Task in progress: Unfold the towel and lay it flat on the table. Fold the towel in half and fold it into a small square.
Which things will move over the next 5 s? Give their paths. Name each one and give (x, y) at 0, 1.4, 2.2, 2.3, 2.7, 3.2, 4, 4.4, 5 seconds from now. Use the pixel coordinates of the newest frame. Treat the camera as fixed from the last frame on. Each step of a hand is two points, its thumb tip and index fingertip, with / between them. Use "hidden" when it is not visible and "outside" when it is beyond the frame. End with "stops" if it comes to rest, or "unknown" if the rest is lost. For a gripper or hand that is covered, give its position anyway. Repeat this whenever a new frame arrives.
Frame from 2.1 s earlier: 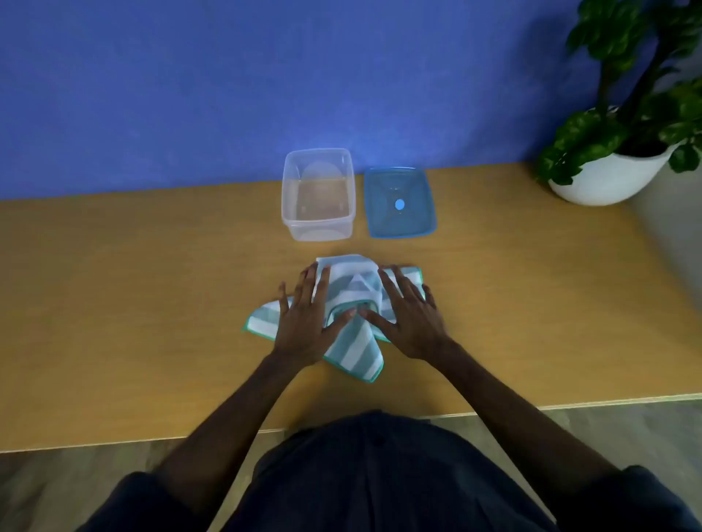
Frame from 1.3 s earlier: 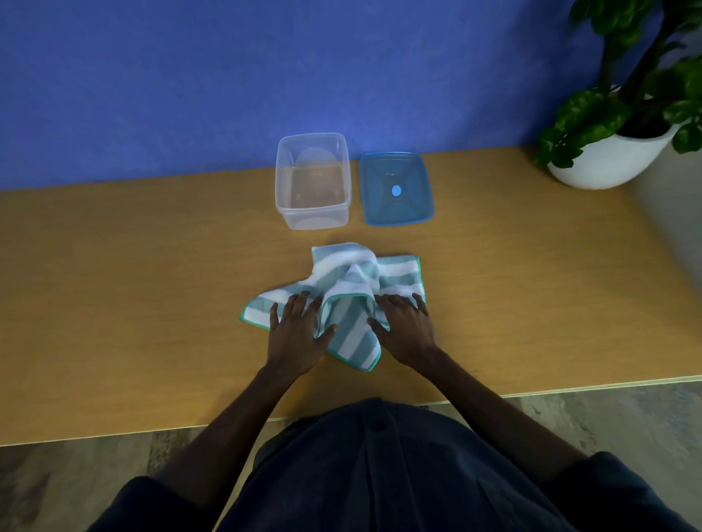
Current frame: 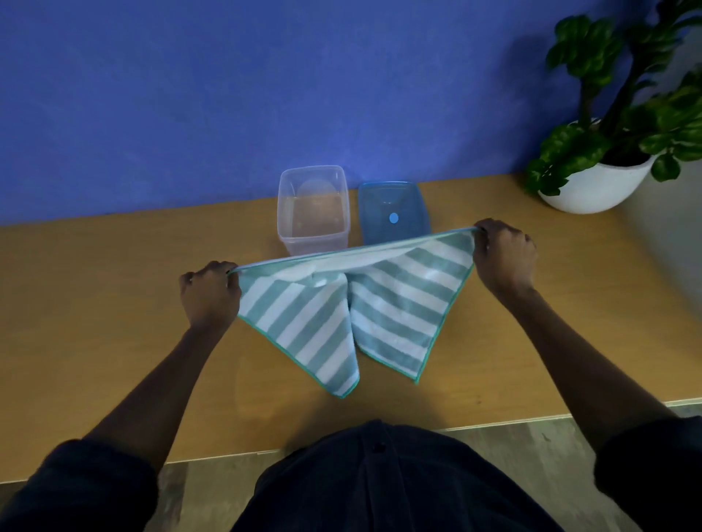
green and white striped towel: (351, 302) (374, 315) (378, 328) (380, 332) (376, 330) (376, 330) (373, 326) (369, 314) (362, 330)
left hand: (229, 275)/(232, 271) (241, 413)/(246, 401) (302, 379)/(285, 342) (302, 384)/(284, 347) (301, 383)/(282, 347) (319, 354)/(304, 323) (428, 314)/(408, 308) (477, 299)/(455, 290) (409, 229)/(407, 230)
right hand: (482, 231)/(479, 228) (516, 379)/(512, 368) (452, 364)/(473, 326) (455, 371)/(475, 333) (456, 366)/(475, 329) (479, 354)/(504, 328) (504, 352)/(514, 346) (471, 359)/(472, 336) (386, 371)/(394, 367)

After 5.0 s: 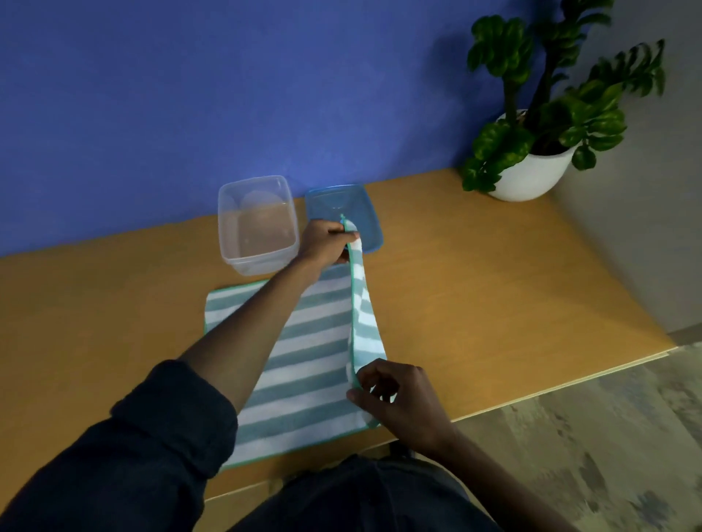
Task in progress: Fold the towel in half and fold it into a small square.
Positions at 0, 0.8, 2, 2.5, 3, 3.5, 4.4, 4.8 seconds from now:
green and white striped towel: (320, 351) (268, 354) (267, 357) (265, 360) (268, 362) (259, 357) (266, 325) (269, 324)
left hand: (358, 238)/(356, 240) (206, 280)/(206, 283) (205, 301)/(194, 293) (207, 414)/(195, 419) (207, 466)/(206, 470) (181, 435)/(178, 408) (192, 307)/(192, 317) (198, 307)/(200, 315)
right hand: (348, 393)/(356, 387) (199, 453)/(205, 427) (169, 473)/(197, 440) (313, 406)/(317, 379) (341, 430)/(354, 428) (335, 394)/(326, 373) (314, 273)/(317, 278) (309, 273)/(317, 273)

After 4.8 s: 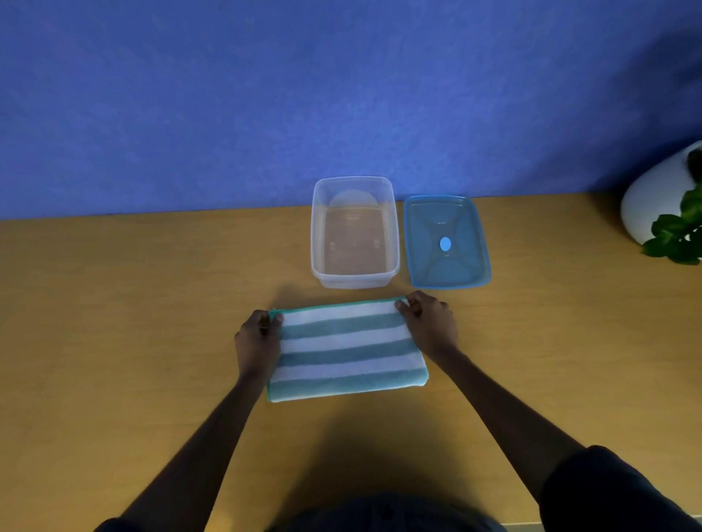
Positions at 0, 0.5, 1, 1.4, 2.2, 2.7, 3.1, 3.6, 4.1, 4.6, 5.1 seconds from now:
green and white striped towel: (346, 348) (347, 347) (347, 347) (336, 349) (338, 362) (294, 354) (293, 358) (282, 363) (281, 363) (281, 363) (283, 369)
left hand: (277, 317)/(276, 325) (324, 350)/(307, 321) (339, 358)/(335, 323) (408, 352)/(386, 354) (384, 337)/(366, 323) (305, 321)/(302, 317) (294, 331)/(280, 318) (271, 334)/(258, 311) (270, 359)/(265, 334) (263, 365)/(234, 337) (257, 380)/(260, 383)
right hand: (400, 302)/(407, 301) (372, 338)/(385, 306) (400, 341)/(421, 314) (404, 379)/(421, 378) (342, 407)/(341, 367) (314, 406)/(302, 355) (284, 416)/(293, 367) (277, 380)/(290, 329) (283, 364)/(287, 324) (302, 358)/(324, 319) (293, 387)/(306, 372)

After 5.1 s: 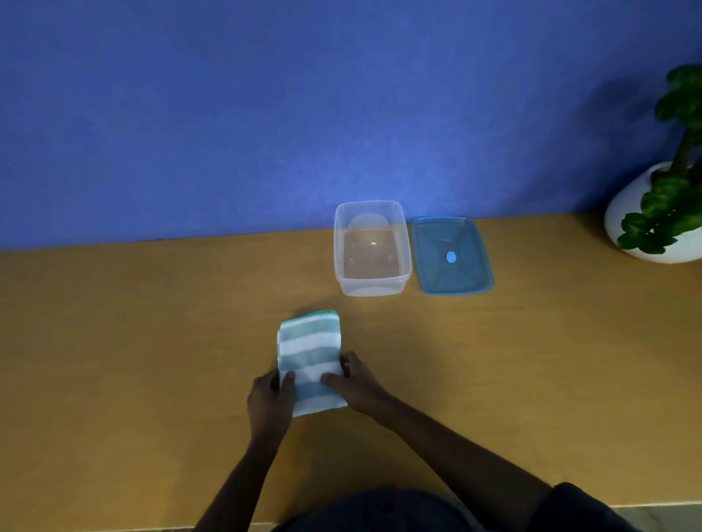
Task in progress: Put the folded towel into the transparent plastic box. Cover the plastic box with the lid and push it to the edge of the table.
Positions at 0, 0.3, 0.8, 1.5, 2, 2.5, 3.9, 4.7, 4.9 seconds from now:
green and white striped towel: (311, 362) (321, 343) (371, 253) (381, 225) (383, 236) (383, 236) (383, 236) hidden hidden
blue plastic lid: (451, 256) (451, 256) (451, 256) (451, 256) (451, 256) (451, 256) (417, 209) (386, 239) (381, 241)
left hand: (288, 372)/(290, 378) (294, 355)/(300, 356) (343, 265)/(338, 258) (355, 233)/(348, 234) (338, 253)/(326, 244) (373, 248)/(362, 233) (441, 196)/(433, 205) (365, 234)/(361, 221) (361, 237)/(344, 218)
right hand: (321, 376)/(331, 366) (336, 352)/(343, 342) (392, 264)/(394, 262) (397, 238)/(402, 246) (396, 252)/(405, 247) (472, 271)/(506, 261) (460, 239)/(454, 218) (415, 243)/(416, 232) (409, 244)/(413, 233)

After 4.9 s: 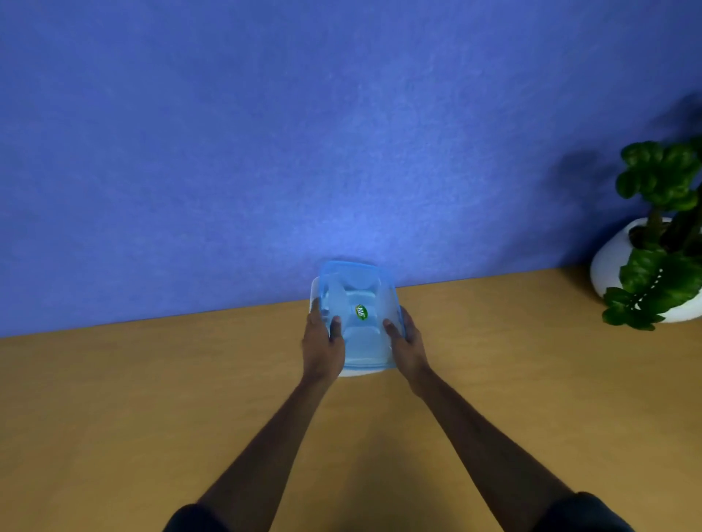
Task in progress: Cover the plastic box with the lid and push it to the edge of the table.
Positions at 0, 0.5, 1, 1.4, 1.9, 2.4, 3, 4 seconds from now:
blue plastic lid: (361, 314) (350, 317) stops
left hand: (335, 319)/(317, 298) (325, 325)/(306, 309) (320, 321)/(309, 306) (320, 305)/(315, 297) (318, 295)/(316, 287) (316, 279)/(322, 286) (316, 277)/(313, 298) (318, 334)/(314, 319)
right hand: (386, 322)/(390, 308) (374, 318)/(382, 301) (369, 318)/(386, 301) (378, 308)/(381, 302) (375, 276)/(371, 274) (375, 272)/(370, 280) (374, 274)/(370, 283) (376, 319)/(386, 298)

